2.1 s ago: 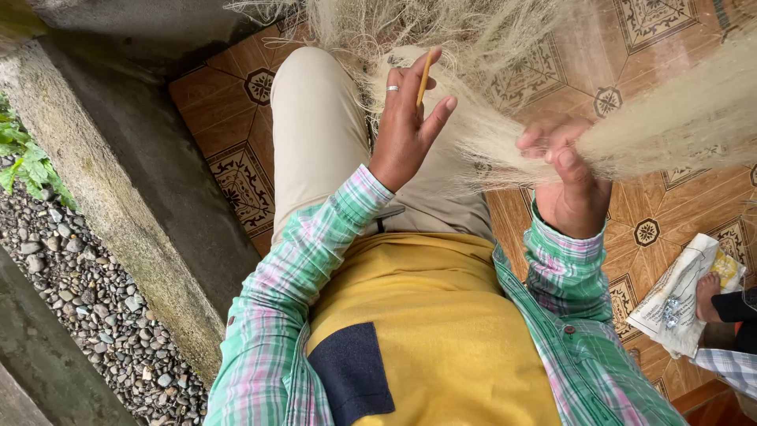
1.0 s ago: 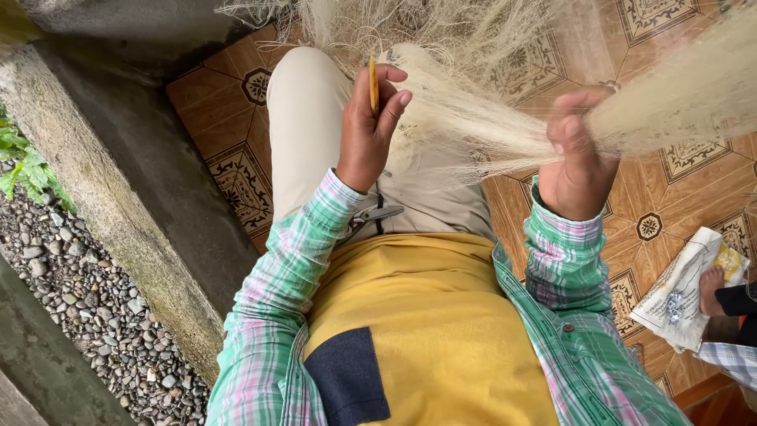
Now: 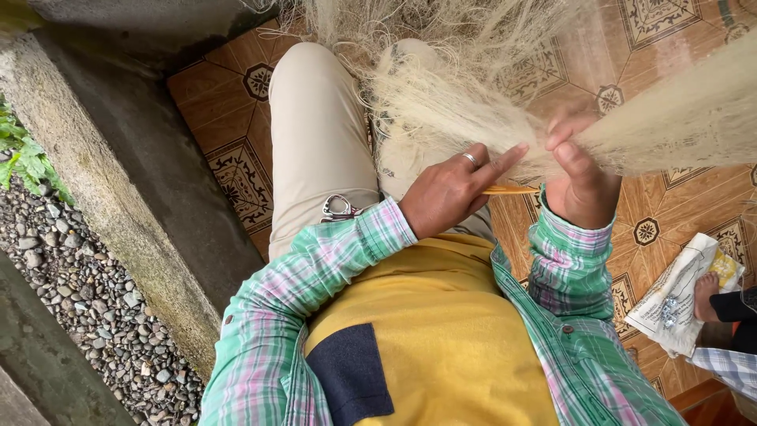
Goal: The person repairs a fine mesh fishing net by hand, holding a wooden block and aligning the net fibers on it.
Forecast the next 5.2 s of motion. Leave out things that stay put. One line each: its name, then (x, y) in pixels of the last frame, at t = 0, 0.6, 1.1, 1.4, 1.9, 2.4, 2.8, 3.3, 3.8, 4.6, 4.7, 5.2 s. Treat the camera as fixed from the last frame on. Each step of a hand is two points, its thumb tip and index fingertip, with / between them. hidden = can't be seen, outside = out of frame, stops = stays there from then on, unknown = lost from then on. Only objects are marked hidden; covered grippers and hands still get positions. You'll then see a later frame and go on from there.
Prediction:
pale fine mesh fishing net: (520, 133) (510, 130) (510, 131) (507, 128) (508, 128) (517, 140) (516, 145) (520, 140) (516, 140) (508, 130) (504, 127) (509, 131)
orange netting needle: (502, 189) (500, 192) (500, 192) (499, 190) (500, 191) (488, 180) (439, 134) (493, 182) (489, 179) (504, 191) stops
left hand: (491, 190)/(521, 148) (475, 194)/(521, 148) (478, 189)/(520, 151) (475, 188)/(521, 148) (472, 188)/(522, 147) (492, 173)/(506, 135) (454, 125)/(454, 86) (487, 180)/(511, 138) (489, 168)/(507, 136) (488, 179)/(516, 133) (486, 179)/(520, 136) (490, 180)/(516, 139)
right hand: (561, 147)/(554, 147) (554, 150)/(554, 151) (544, 131)/(540, 131) (559, 140)/(557, 144) (561, 136)/(556, 132) (611, 144)/(565, 106) (558, 139)/(551, 138) (562, 147)/(556, 145) (543, 143)/(550, 139) (534, 138)/(557, 89) (532, 131)/(543, 129) (577, 143)/(557, 100)

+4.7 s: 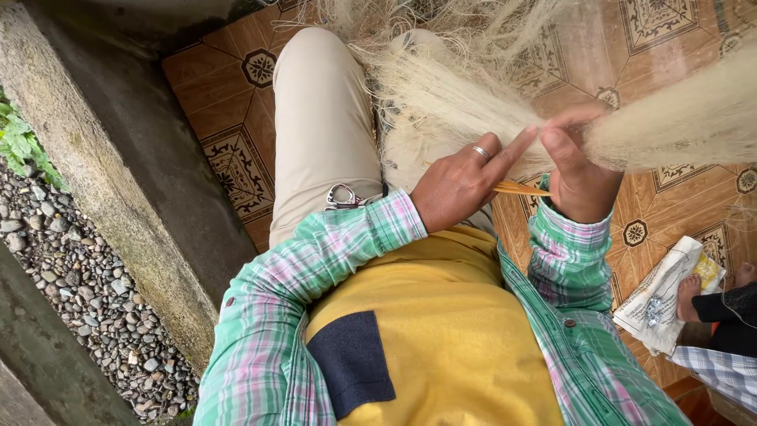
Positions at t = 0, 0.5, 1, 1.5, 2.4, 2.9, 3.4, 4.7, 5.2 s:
pale fine mesh fishing net: (517, 122) (523, 126) (525, 124) (531, 131) (521, 125) (514, 121) (511, 121) (524, 124) (523, 125)
orange netting needle: (511, 188) (507, 188) (508, 186) (484, 161) (496, 182) (499, 183) (500, 185) (468, 138) (485, 166)
left hand: (493, 174)/(531, 132) (498, 175)/(528, 134) (488, 176)/(529, 132) (484, 146)/(499, 101) (473, 178)/(507, 132) (473, 179)/(514, 136) (474, 179)/(516, 137) (457, 145)/(468, 79) (460, 166)/(486, 122)
right hand: (548, 126)/(557, 125) (597, 139)/(574, 96) (598, 132)/(586, 126) (602, 128)/(583, 147) (572, 135)/(564, 132) (562, 134)/(555, 139) (562, 130)/(570, 132) (567, 114)/(572, 112) (579, 113)/(582, 114)

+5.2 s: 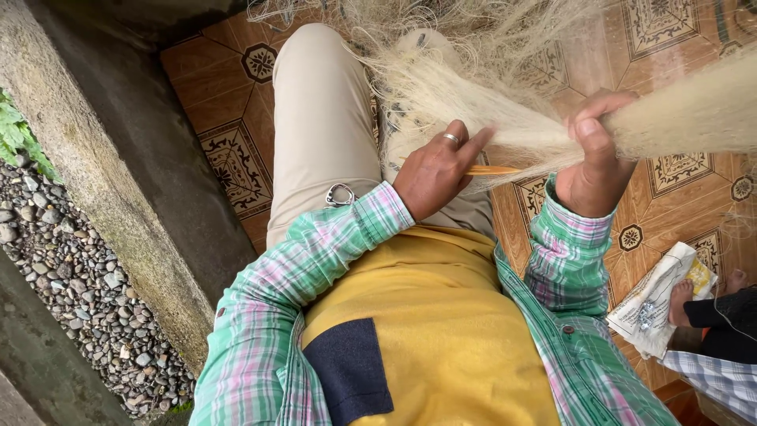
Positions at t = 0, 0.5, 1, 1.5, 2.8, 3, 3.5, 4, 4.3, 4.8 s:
pale fine mesh fishing net: (526, 130) (526, 139) (530, 139) (530, 138) (523, 137) (527, 138) (520, 146) (532, 134) stops
orange netting needle: (486, 170) (500, 194) (481, 170) (483, 154) (493, 174) (480, 153) (476, 59) (362, 28) (348, 27) (331, 24)
left hand: (462, 169)/(489, 126) (477, 184)/(505, 153) (477, 151)/(488, 131) (453, 151)/(473, 134) (465, 164)/(481, 154) (454, 156)/(481, 134) (489, 74)/(489, 27) (400, 34)/(395, 38) (384, 32)/(380, 38) (369, 25)/(366, 27)
right hand: (584, 121)/(587, 122) (601, 143)/(573, 114) (633, 138)/(615, 159) (647, 149)/(617, 95) (586, 134)/(588, 136) (597, 136)/(599, 140) (574, 145)/(579, 148) (595, 125)/(593, 130) stops

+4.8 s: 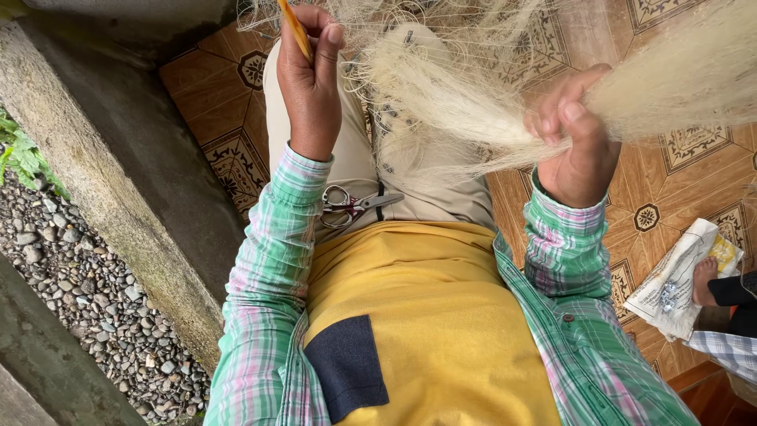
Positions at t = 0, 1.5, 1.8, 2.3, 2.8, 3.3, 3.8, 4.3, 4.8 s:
pale fine mesh fishing net: (506, 121) (505, 127) (503, 120) (513, 134) (510, 130) (505, 130) (499, 133) (510, 130) (512, 135)
orange netting needle: (296, 30) (472, 156) (502, 185) (495, 174) (454, 87) (471, 157) (433, 94) (423, 43) (366, 102)
left hand: (333, 27)/(331, 30) (443, 133)/(486, 106) (479, 163)/(522, 139) (474, 146)/(511, 124) (428, 94)/(442, 84) (443, 130)/(461, 125) (441, 95)/(443, 77) (439, 64)/(430, 71) (389, 109)/(384, 114)
right hand: (563, 106)/(565, 114) (554, 121)/(550, 63) (521, 136)/(540, 78) (561, 129)/(561, 144) (567, 127)/(566, 143) (589, 126)/(585, 77) (531, 121)/(533, 123) (565, 125)/(562, 136) (559, 134)/(555, 146)

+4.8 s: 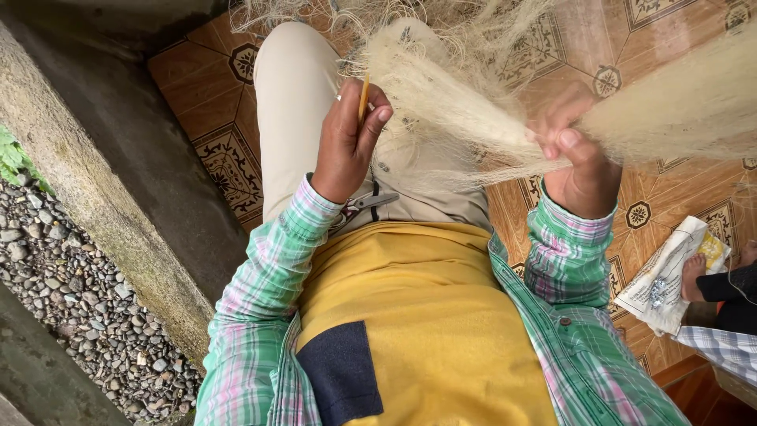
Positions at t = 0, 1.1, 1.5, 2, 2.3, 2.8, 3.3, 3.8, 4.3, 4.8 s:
pale fine mesh fishing net: (513, 135) (498, 125) (509, 130) (516, 133) (516, 124) (515, 127) (514, 125) (510, 121) (513, 134) (506, 142)
orange netting needle: (363, 99) (498, 181) (487, 173) (482, 136) (497, 168) (498, 174) (498, 173) (498, 170) (461, 117) (478, 164)
left hand: (386, 107)/(382, 111) (468, 183)/(503, 160) (456, 175)/(486, 147) (454, 138)/(491, 113) (469, 164)/(503, 142) (476, 169)/(508, 146) (466, 175)/(511, 141) (466, 174)/(509, 142) (439, 132)/(469, 94) (450, 161)/(474, 140)
right hand: (561, 134)/(556, 147) (536, 130)/(538, 125) (578, 131)/(578, 127) (564, 139)/(553, 74) (530, 119)/(568, 78) (553, 124)/(554, 119) (556, 116)/(563, 114) (546, 119)/(547, 119) (607, 155)/(583, 65) (585, 133)/(575, 130)

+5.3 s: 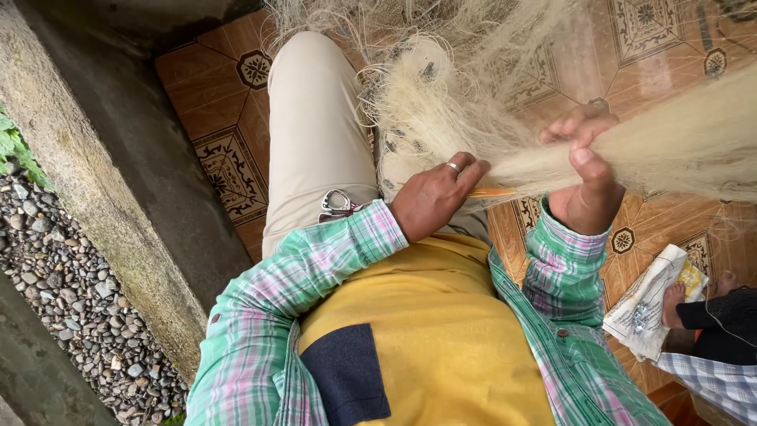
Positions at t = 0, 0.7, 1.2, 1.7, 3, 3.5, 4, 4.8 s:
pale fine mesh fishing net: (520, 166) (529, 164) (525, 154) (526, 155) (521, 155) (525, 155) (528, 158) (504, 159)
orange netting needle: (488, 192) (467, 107) (489, 185) (500, 191) (502, 192) (438, 125) (468, 173) (442, 138)
left hand: (461, 189)/(484, 166) (465, 120)/(467, 59) (476, 171)/(484, 164) (475, 179)/(496, 165) (476, 181)/(502, 165) (434, 125)/(459, 101) (444, 157)/(456, 161) (454, 131)/(466, 114)
right hand: (578, 157)/(577, 150) (568, 177)/(562, 180) (573, 147)/(611, 88) (587, 159)/(589, 155) (590, 150)/(582, 147) (591, 176)/(587, 181) (613, 161)/(596, 152) (548, 192)/(546, 112)

